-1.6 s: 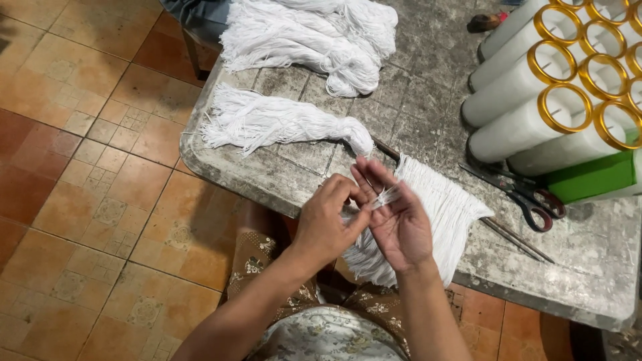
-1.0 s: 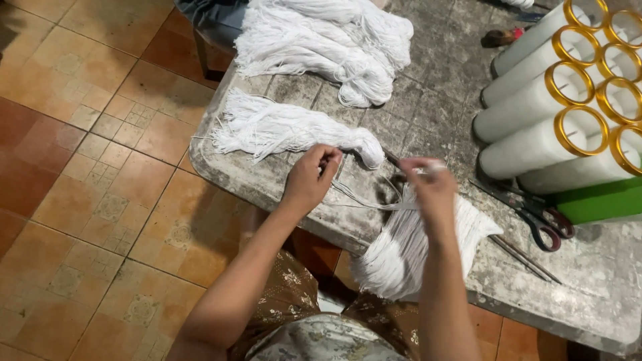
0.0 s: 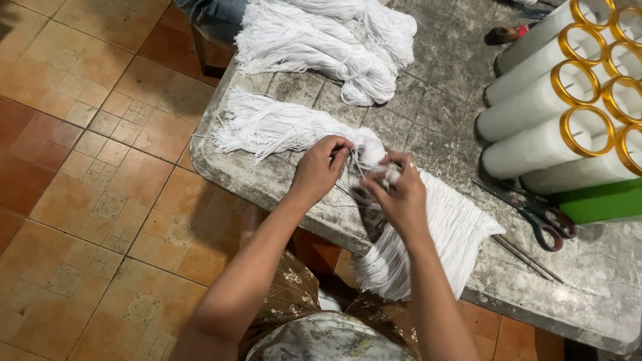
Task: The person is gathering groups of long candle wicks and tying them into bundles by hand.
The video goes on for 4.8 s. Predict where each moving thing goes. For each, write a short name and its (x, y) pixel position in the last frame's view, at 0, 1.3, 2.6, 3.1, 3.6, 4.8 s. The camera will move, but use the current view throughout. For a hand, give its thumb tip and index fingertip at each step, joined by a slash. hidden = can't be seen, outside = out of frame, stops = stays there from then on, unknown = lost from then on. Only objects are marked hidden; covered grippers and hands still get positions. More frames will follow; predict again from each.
small bunch of white candle wicks: (386, 178) (406, 205) (373, 216) (449, 209) (407, 209) (418, 222)
left hand: (344, 152)/(350, 148) (310, 189)/(311, 181) (328, 200)/(344, 193) (326, 201)/(320, 196) (363, 229)/(364, 226) (394, 217)/(388, 213)
right hand: (364, 185)/(369, 181) (396, 202)/(406, 193) (335, 223)/(338, 218) (424, 204)/(438, 194) (360, 213)/(363, 206) (399, 219)/(396, 223)

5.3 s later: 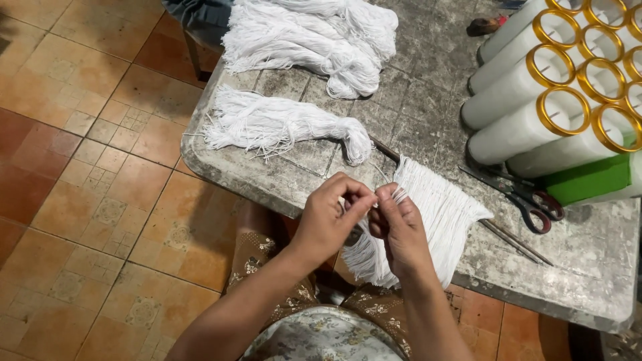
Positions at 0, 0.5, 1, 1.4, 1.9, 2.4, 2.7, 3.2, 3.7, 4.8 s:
small bunch of white candle wicks: (395, 196) (395, 201) (399, 196) (371, 211) (385, 209) (370, 146) (373, 167) (411, 175) (407, 197) (409, 176)
left hand: (374, 200)/(373, 199) (349, 184)/(354, 187) (356, 208)/(356, 208) (371, 202)/(369, 196) (355, 210)/(349, 208) (335, 146)/(336, 138) (331, 140)/(339, 132) (365, 177)/(383, 165) (281, 173)/(281, 163) (327, 187)/(343, 190)
right hand: (384, 192)/(377, 203) (379, 199)/(373, 205) (362, 206)/(364, 204) (401, 192)/(371, 183) (433, 174)/(412, 180) (346, 151)/(354, 149) (341, 185)/(346, 183) (372, 184)/(385, 182) (406, 177)/(410, 173) (380, 168)/(382, 164)

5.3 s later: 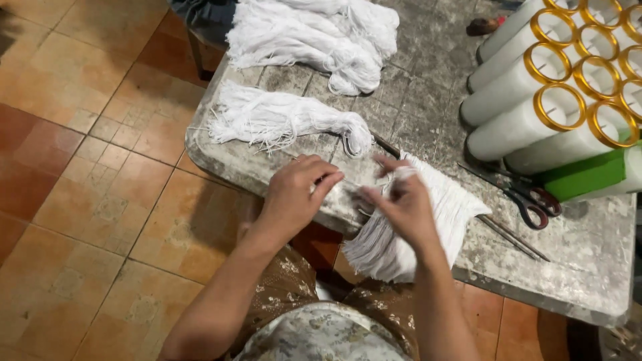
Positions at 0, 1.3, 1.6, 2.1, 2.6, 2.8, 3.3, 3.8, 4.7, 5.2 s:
small bunch of white candle wicks: (393, 179) (425, 190) (438, 199) (410, 195) (374, 207) (376, 207) (375, 205) (373, 166) (373, 181) (401, 194)
left hand: (339, 182)/(337, 181) (317, 178)/(321, 169) (361, 180)/(357, 178) (297, 172)/(294, 168) (310, 166)/(303, 169) (306, 141)/(302, 145) (317, 146)/(315, 147) (315, 171)/(312, 169) (341, 178)/(344, 180) (346, 195)/(353, 203)
right hand: (363, 193)/(377, 161) (420, 174)/(426, 170) (440, 179)/(448, 179) (403, 185)/(405, 183) (321, 204)/(322, 185) (320, 206)/(321, 185) (318, 206)/(321, 185) (344, 177)/(347, 170) (352, 183)/(352, 165) (435, 164)/(413, 164)

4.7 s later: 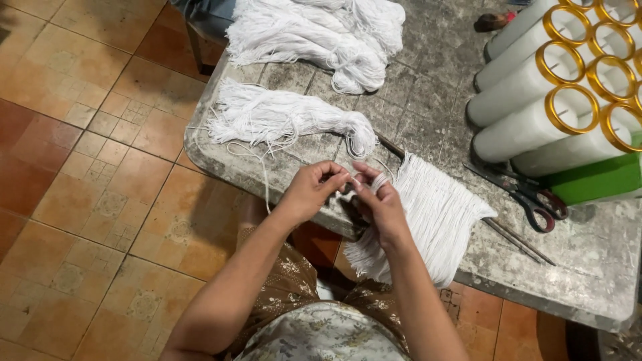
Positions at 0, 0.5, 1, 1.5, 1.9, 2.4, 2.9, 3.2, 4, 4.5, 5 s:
small bunch of white candle wicks: (378, 183) (407, 198) (534, 247) (389, 203) (381, 194) (370, 206) (393, 204) (391, 206) (392, 206) (388, 209) (429, 203)
left hand: (345, 180)/(347, 182) (350, 200)/(357, 207) (290, 153)/(298, 159) (343, 205)/(347, 210) (317, 173)/(316, 170) (350, 189)/(356, 192) (363, 211)/(368, 223) (365, 214)/(362, 228) (355, 202)/(352, 194) (359, 201)/(363, 198) (303, 184)/(307, 177)
right hand: (356, 185)/(356, 166) (443, 167)/(420, 167) outside (370, 209)/(366, 204) (351, 204)/(352, 203) (352, 224)/(353, 226) (372, 200)/(367, 202) (369, 200)/(360, 199) (370, 202)/(370, 211) (365, 207)/(364, 214) (482, 175)/(482, 179)

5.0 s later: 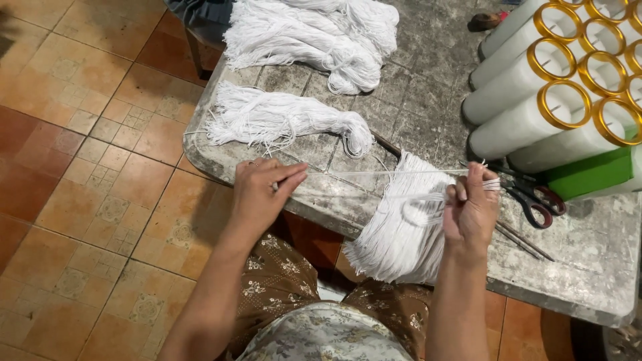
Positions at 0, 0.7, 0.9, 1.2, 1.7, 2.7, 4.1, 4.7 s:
small bunch of white candle wicks: (426, 198) (410, 188) (383, 172) (386, 163) (418, 190) (414, 197) (408, 192) (397, 195)
left hand: (302, 181)/(306, 174) (291, 148)/(288, 149) (334, 168)/(329, 166) (340, 185)/(341, 186) (378, 192)/(383, 187) (378, 192)/(372, 192) (368, 193)/(362, 187) (355, 180)/(351, 174)
right hand: (478, 170)/(478, 174) (386, 197)/(395, 192) (343, 192)/(355, 164) (333, 180)/(335, 170) (396, 196)/(397, 193) (385, 196)/(386, 197) (384, 188)/(381, 196) (372, 204)/(372, 197)

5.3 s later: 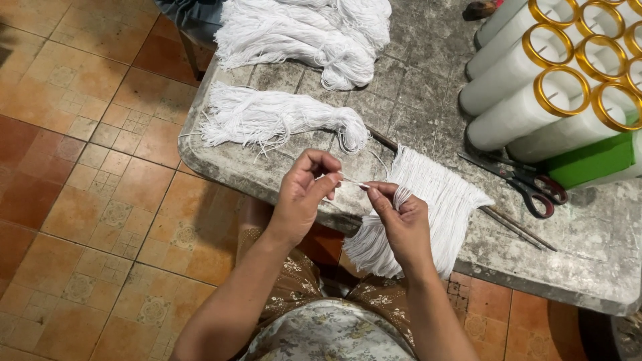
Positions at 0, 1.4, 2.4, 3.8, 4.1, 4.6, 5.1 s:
small bunch of white candle wicks: (399, 197) (392, 176) (416, 168) (406, 161) (458, 161) (344, 177) (340, 178)
left hand: (340, 175)/(337, 168) (380, 191)/(374, 175) (321, 182)/(316, 185) (366, 170)/(388, 168) (301, 173)/(314, 161) (318, 175)/(312, 172) (278, 180)/(271, 179)
right hand: (370, 192)/(366, 185) (431, 159)/(376, 138) (499, 155)/(477, 151) (380, 178)/(388, 178) (435, 153)/(442, 149) (320, 198)/(328, 190) (317, 194)/(326, 190)

